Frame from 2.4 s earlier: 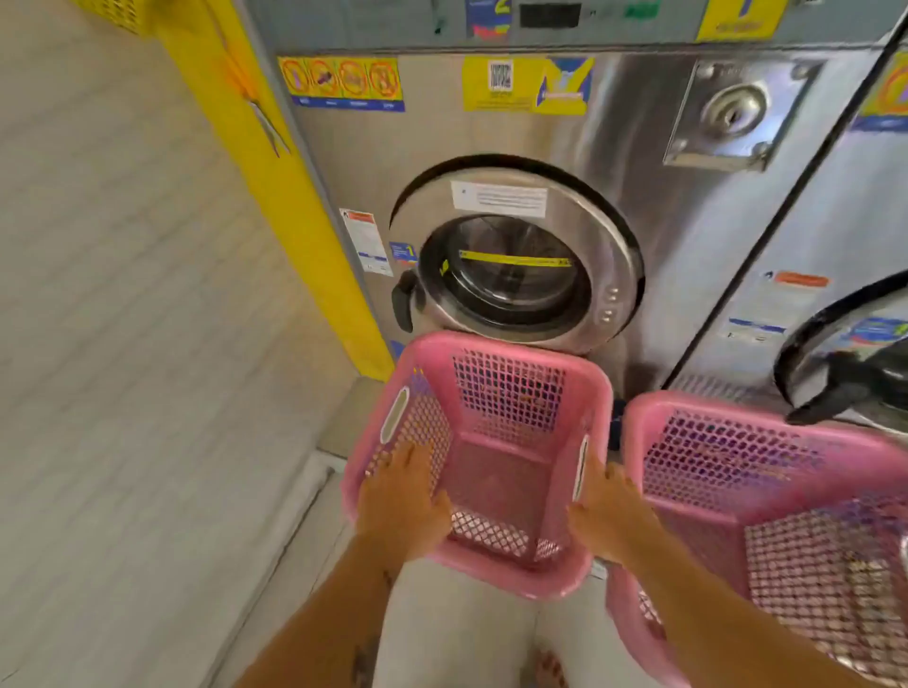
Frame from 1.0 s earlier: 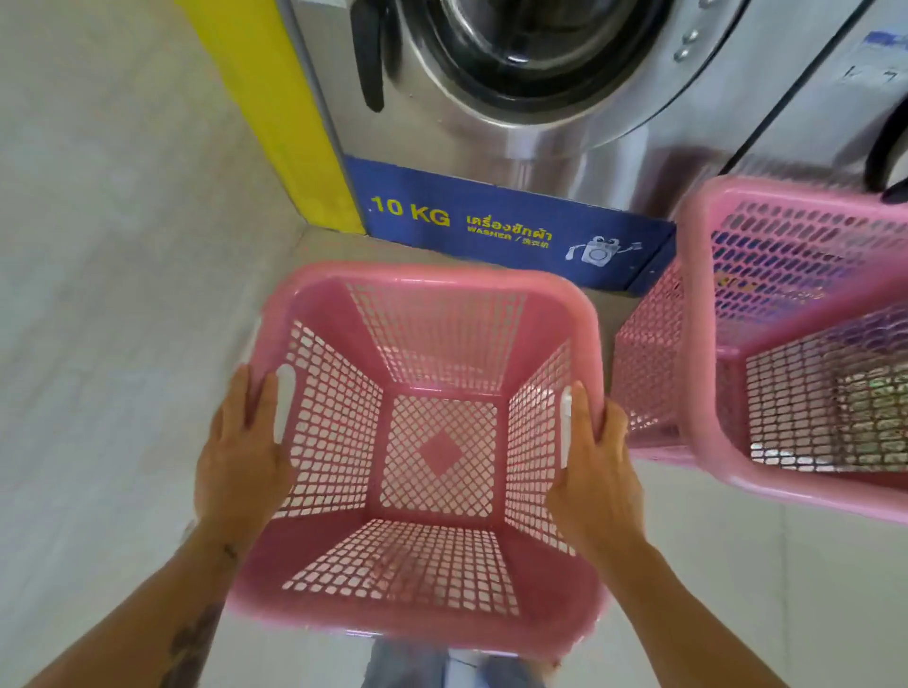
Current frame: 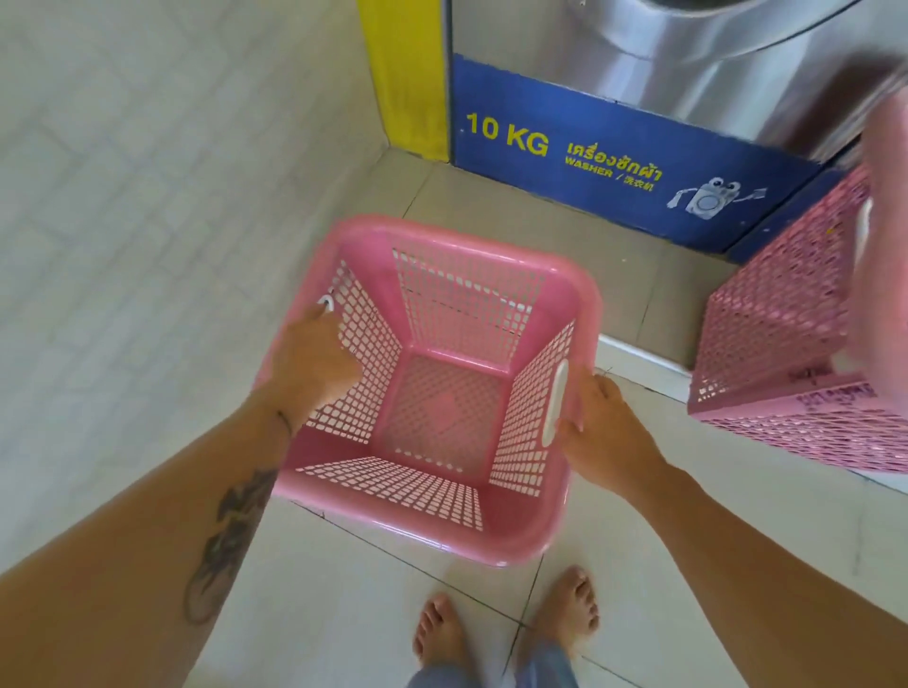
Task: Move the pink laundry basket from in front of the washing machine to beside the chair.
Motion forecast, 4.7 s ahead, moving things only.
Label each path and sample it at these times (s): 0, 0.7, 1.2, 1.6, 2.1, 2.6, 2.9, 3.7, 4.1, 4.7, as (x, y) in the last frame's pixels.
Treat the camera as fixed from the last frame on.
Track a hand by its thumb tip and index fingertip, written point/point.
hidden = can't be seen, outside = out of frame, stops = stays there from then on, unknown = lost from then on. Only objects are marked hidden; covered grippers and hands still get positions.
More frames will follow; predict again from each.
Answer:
pink laundry basket: (433, 390) (424, 364) stops
pink laundry basket: (809, 333) (809, 333) (805, 335) (817, 360) (762, 468) (719, 477) (727, 505) (797, 479) stops
left hand: (336, 359)/(337, 310) outside (873, 290)/(900, 194) (864, 292)/(890, 212) (739, 416)/(786, 325) (661, 441)/(672, 377) (655, 500)/(661, 415) outside outside outside
right hand: (563, 419)/(573, 357) outside outside outside outside outside outside outside outside outside

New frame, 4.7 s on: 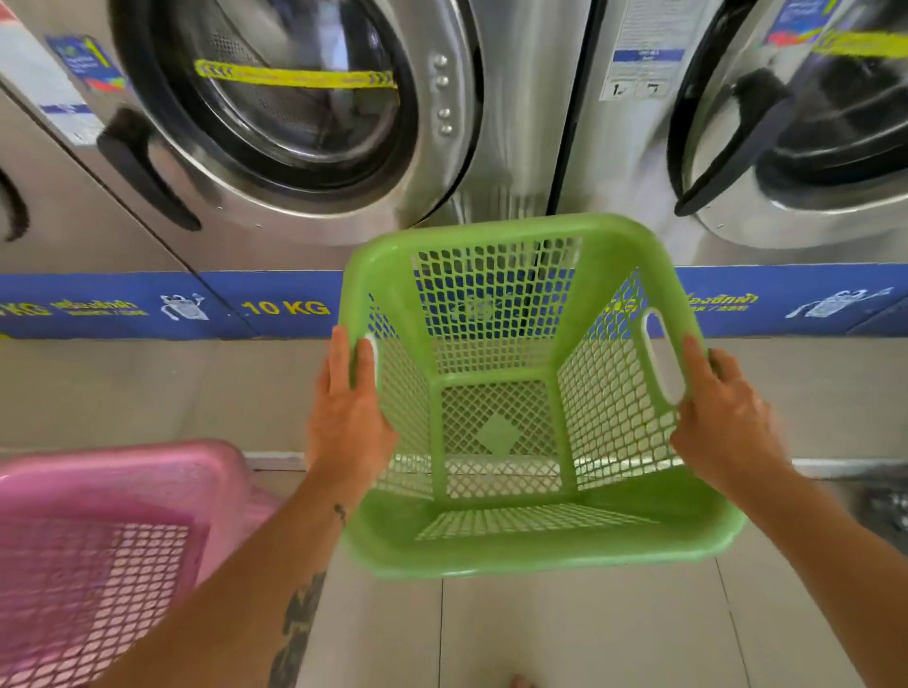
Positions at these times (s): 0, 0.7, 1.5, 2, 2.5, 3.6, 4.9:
green laundry basket: (518, 397) (492, 572) (485, 576) (478, 533) stops
left hand: (365, 425)/(362, 348) (265, 645)/(260, 554) (312, 675)/(311, 598) outside outside outside unknown
right hand: (689, 421)/(682, 343) outside/(645, 595) outside/(602, 632) outside/(162, 676) outside outside unknown

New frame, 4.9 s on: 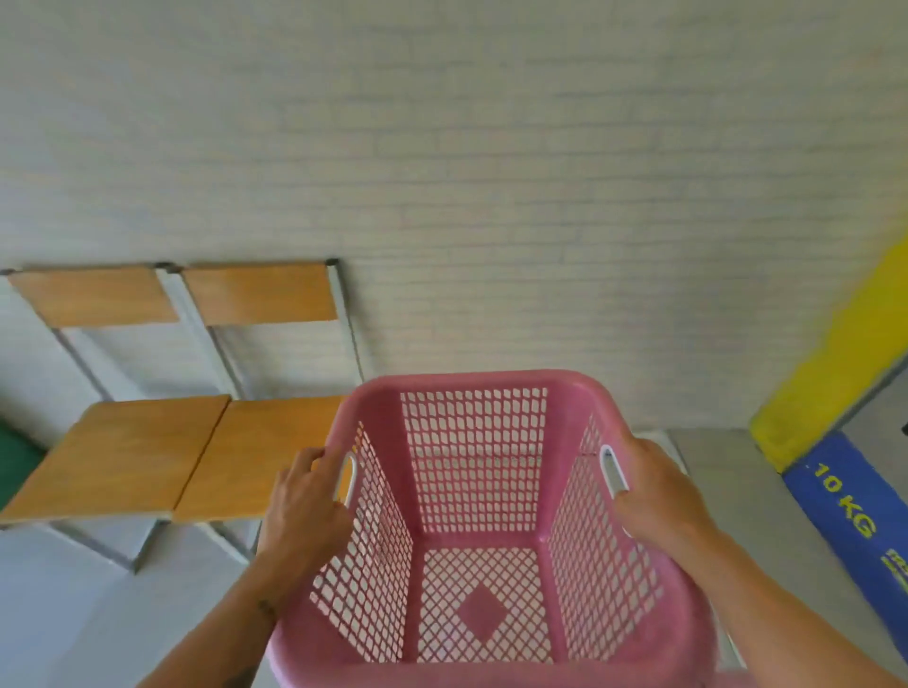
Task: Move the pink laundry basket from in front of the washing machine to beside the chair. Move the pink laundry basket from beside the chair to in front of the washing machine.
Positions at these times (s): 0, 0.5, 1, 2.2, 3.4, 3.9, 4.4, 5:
pink laundry basket: (485, 539) outside outside outside outside stops
left hand: (328, 510)/(346, 444) outside outside outside outside outside outside outside
right hand: (621, 495)/(603, 412) (126, 561)/(109, 495) outside outside outside outside unknown

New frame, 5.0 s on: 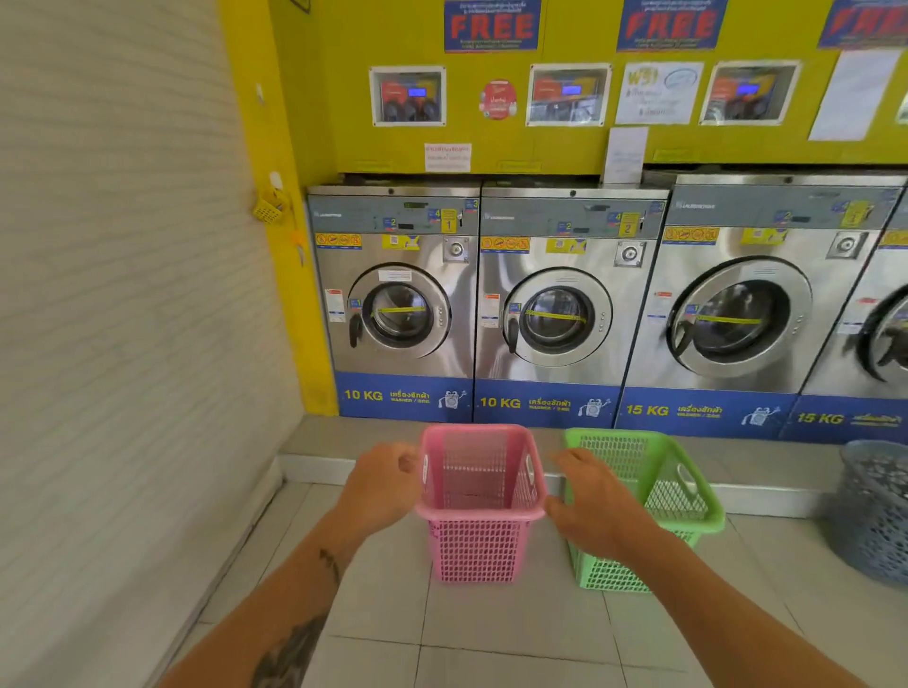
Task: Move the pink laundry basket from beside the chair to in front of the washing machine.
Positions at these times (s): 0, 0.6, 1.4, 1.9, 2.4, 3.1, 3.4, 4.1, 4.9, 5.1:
pink laundry basket: (480, 496) (480, 496) (480, 495) (470, 475) (443, 455) outside hidden hidden hidden hidden
left hand: (410, 465)/(427, 461) (439, 392)/(431, 383) (433, 465)/(424, 441) (420, 454)/(407, 428) (403, 454)/(373, 425) unknown
right hand: (547, 501)/(545, 461) (523, 398)/(518, 385) (528, 468)/(525, 443) (520, 430)/(512, 407) (479, 383)/(457, 365) outside outside unknown

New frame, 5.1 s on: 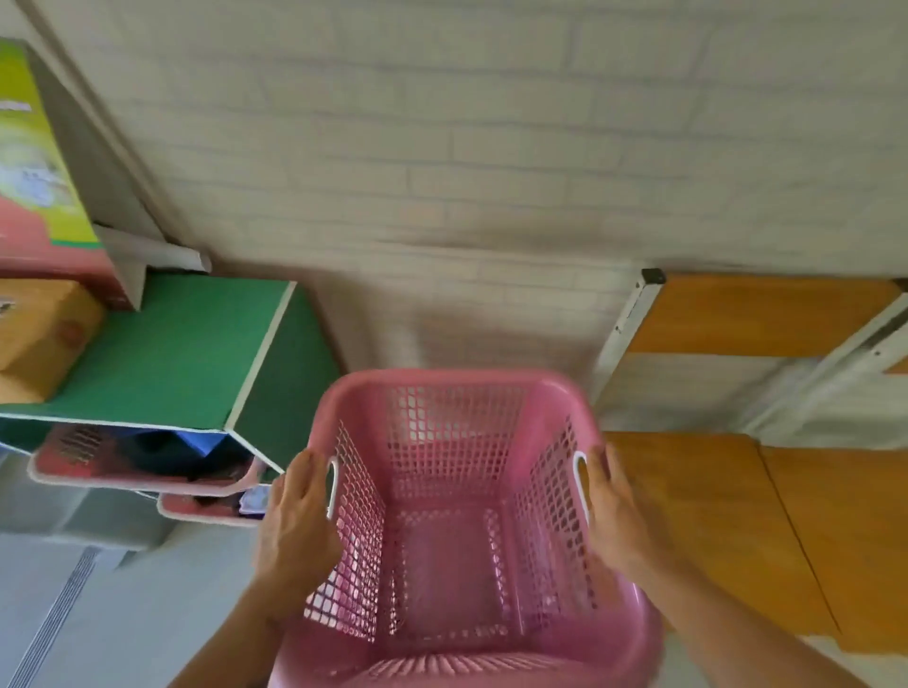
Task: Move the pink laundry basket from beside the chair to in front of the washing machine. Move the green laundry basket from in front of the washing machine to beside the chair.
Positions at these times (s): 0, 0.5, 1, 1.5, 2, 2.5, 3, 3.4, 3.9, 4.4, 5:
pink laundry basket: (457, 532) (441, 569) (455, 566) stops
left hand: (307, 540)/(326, 464) (333, 579)/(358, 533) (408, 543)/(434, 513) outside unknown
right hand: (593, 531)/(589, 459) (537, 597)/(539, 528) (580, 597)/(597, 549) outside unknown

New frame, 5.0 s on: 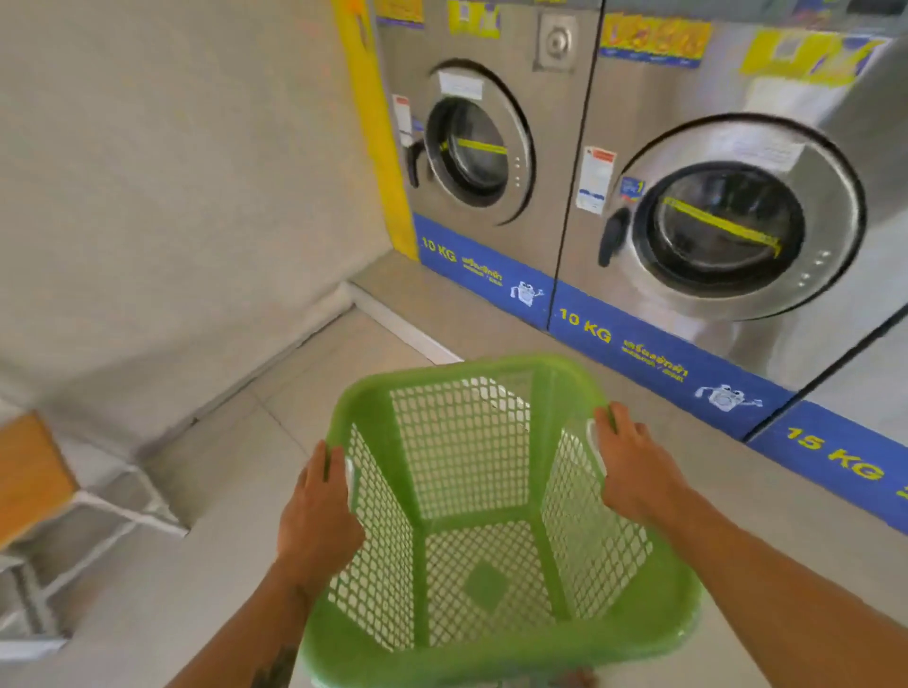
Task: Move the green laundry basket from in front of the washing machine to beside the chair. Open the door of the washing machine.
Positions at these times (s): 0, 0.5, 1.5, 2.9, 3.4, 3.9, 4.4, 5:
green laundry basket: (490, 525) outside hidden outside outside outside outside hidden
left hand: (327, 524)/(317, 449) outside unknown
right hand: (606, 485)/(586, 418) (38, 626)/outside outside outside outside outside unknown

